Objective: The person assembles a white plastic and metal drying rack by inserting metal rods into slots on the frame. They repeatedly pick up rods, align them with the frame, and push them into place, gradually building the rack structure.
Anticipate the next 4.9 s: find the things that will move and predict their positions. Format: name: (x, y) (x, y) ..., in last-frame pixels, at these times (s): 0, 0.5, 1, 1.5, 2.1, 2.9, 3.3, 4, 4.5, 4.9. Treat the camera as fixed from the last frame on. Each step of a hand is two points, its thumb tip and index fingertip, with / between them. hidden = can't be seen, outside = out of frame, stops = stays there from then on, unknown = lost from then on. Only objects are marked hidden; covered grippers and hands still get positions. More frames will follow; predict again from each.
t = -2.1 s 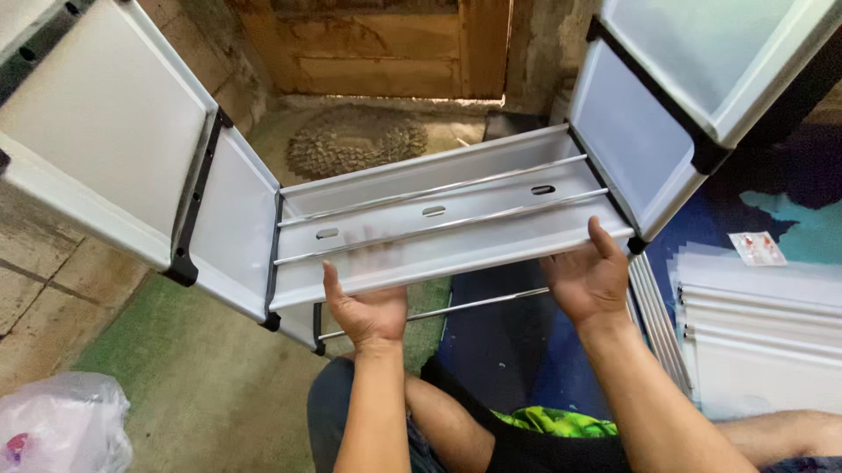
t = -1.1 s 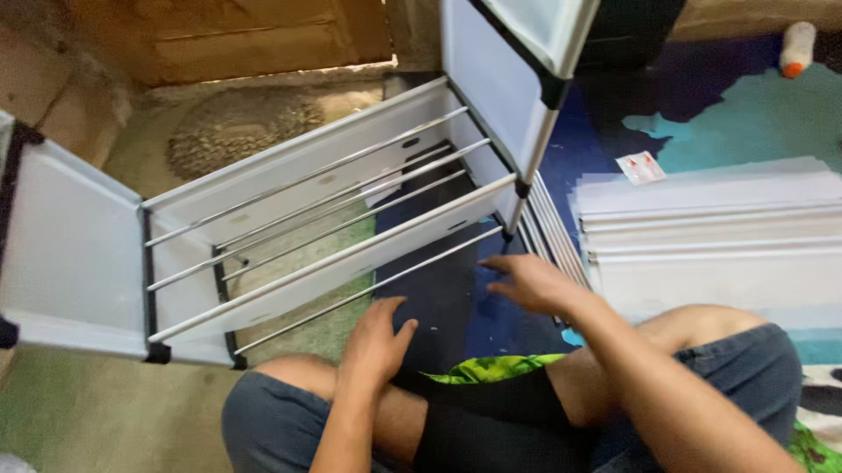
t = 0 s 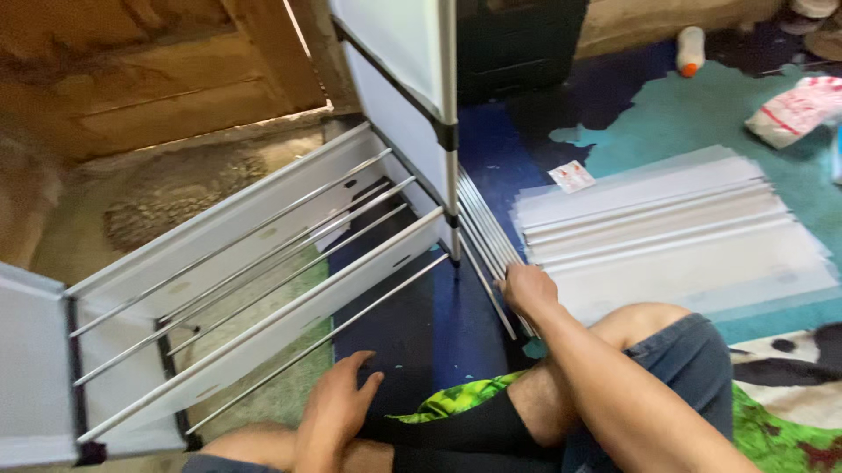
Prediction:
white plastic panel with oval holes on a rod: (671, 267) (671, 267) (674, 264) (670, 272) (546, 289) (432, 395) (417, 383) (333, 436) (162, 398) (65, 173)
left hand: (379, 372)/(369, 350) (375, 369)/(368, 347) (372, 364)/(365, 347) (382, 357)/(376, 334) (394, 370)/(383, 344) outside/(140, 463) outside outside/(14, 470) outside (129, 428)/(130, 401)
right hand: (497, 285)/(513, 283) (582, 263)/(577, 254) (571, 272)/(564, 251) (550, 274)/(541, 265) (423, 356)/(392, 343) (606, 265)/(618, 214) (569, 257)/(578, 213) (437, 294)/(421, 236) (286, 324)/(309, 303) (107, 129)/(81, 99)

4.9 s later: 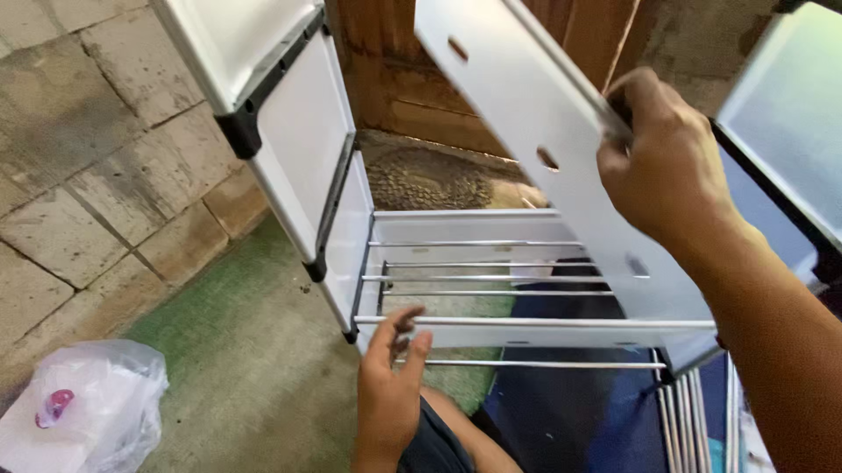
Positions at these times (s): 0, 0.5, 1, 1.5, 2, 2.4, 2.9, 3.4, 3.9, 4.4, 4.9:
white plastic panel with oval holes on a rod: (559, 145) (524, 106) (532, 167) (529, 172) (553, 146) (535, 154) (535, 157) (529, 157) stops
left hand: (427, 334)/(423, 314) (425, 359)/(430, 336) (461, 167)/(406, 130) (437, 162)/(418, 164) (450, 147)/(433, 142) (441, 232)/(426, 219) (349, 247)/(330, 243) (348, 243)/(354, 274) stops
right hand: (613, 131)/(617, 106) (541, 103)/(532, 99) (553, 156)/(530, 143) (535, 160)/(510, 141) (470, 151)/(480, 142) (459, 142)/(460, 134) stops

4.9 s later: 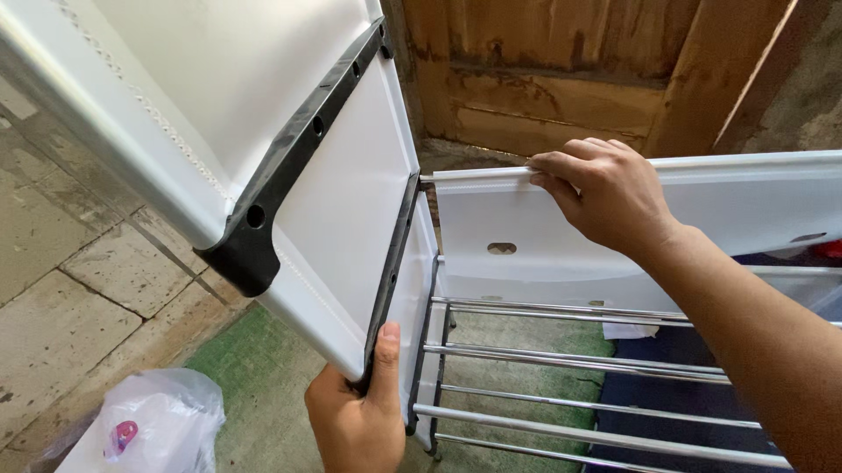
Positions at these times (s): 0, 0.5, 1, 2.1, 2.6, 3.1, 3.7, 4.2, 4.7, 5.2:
white plastic panel with oval holes on a rod: (651, 213) (654, 215) (655, 209) (643, 212) (606, 217) (649, 214) (715, 215) (724, 223) (754, 208) (743, 210)
left hand: (391, 329)/(399, 356) (393, 328)/(398, 356) (278, 299)/(329, 280) (316, 263)/(355, 268) (311, 286)/(341, 297) (329, 307)/(345, 329) (373, 329)/(397, 360) (372, 322)/(400, 358) (525, 321)/(502, 294) (412, 200)/(420, 197)
right hand: (536, 176)/(537, 167) (533, 178)/(534, 168) (524, 178)/(531, 165) (529, 177)/(538, 165) (557, 179)/(578, 180) (619, 179)/(623, 179) (556, 176)/(547, 159) (585, 180)/(580, 168) (466, 182)/(475, 172) (465, 189)/(477, 183)

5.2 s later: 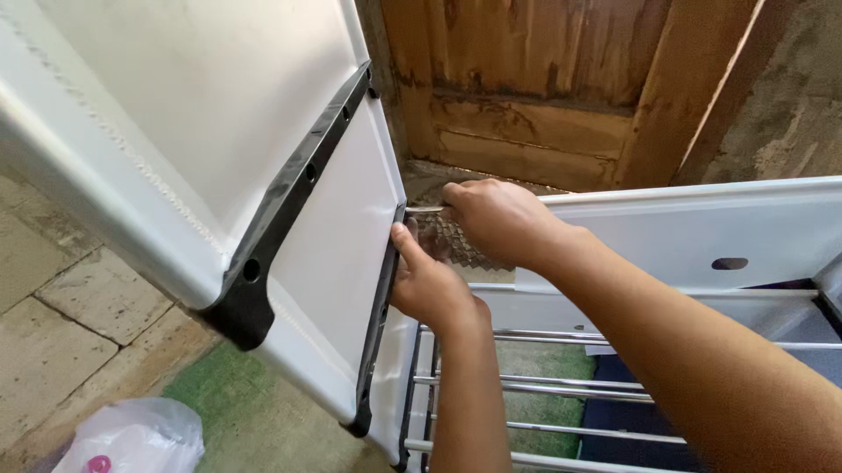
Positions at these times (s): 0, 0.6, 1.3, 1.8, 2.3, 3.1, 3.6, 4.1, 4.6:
white plastic panel with oval holes on a rod: (710, 236) (675, 224) (666, 232) (659, 233) (695, 240) (622, 241) (613, 236) (712, 261) (604, 249)
left hand: (394, 228)/(402, 223) (393, 228)/(418, 227) (388, 220)/(419, 219) (382, 224)/(397, 218) (485, 226)/(469, 219) (427, 233)/(431, 235) (429, 250)/(424, 246) (660, 302)/(620, 262) outside
right hand: (447, 215)/(459, 208) (424, 208)/(447, 207) (425, 225)/(432, 207) (401, 213)/(412, 215) (493, 216)/(488, 175) (759, 380)/(764, 354) (766, 386)/(760, 371) (772, 389)/(766, 375) (795, 374)/(788, 357)

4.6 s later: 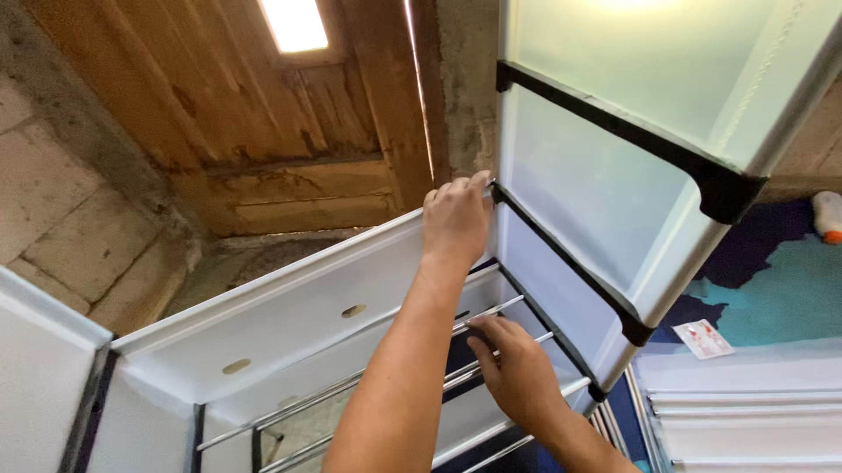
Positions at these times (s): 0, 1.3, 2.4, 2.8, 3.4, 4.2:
left hand: (488, 202)/(484, 175) (491, 194)/(479, 198) (484, 201)/(476, 206) (486, 199)/(484, 191) (464, 294)/(457, 270) outside
right hand: (475, 338)/(473, 324) (522, 189)/(508, 201) (521, 194)/(511, 209) (522, 198)/(507, 212) (547, 370)/(530, 364) outside

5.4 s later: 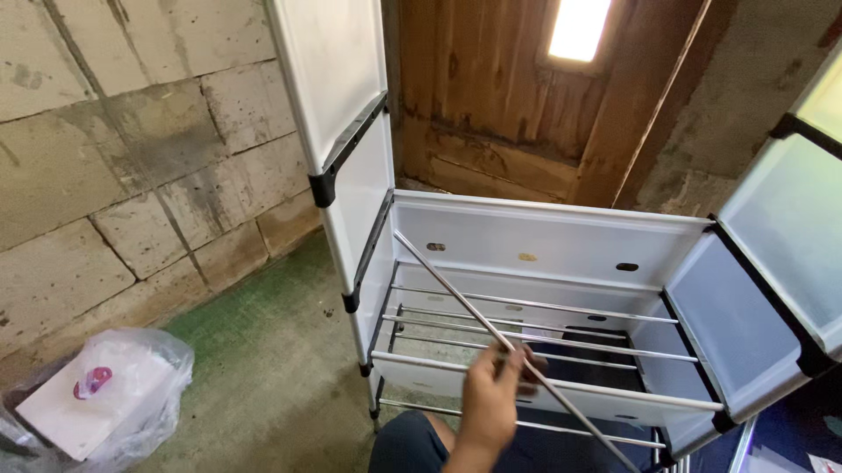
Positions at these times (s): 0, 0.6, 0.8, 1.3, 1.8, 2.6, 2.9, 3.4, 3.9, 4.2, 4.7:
metal rod: (513, 348) (604, 314) (603, 300) (595, 280) (602, 255) (569, 216) (582, 217) (561, 220) (550, 221) (549, 226) (541, 227)
left hand: (519, 351)/(532, 352) (527, 276)/(534, 275) (524, 267)/(531, 266) (519, 254)/(527, 252) (485, 272)/(488, 265) (487, 309)/(489, 305) (471, 277)/(464, 270) (385, 216)/(397, 219) stops

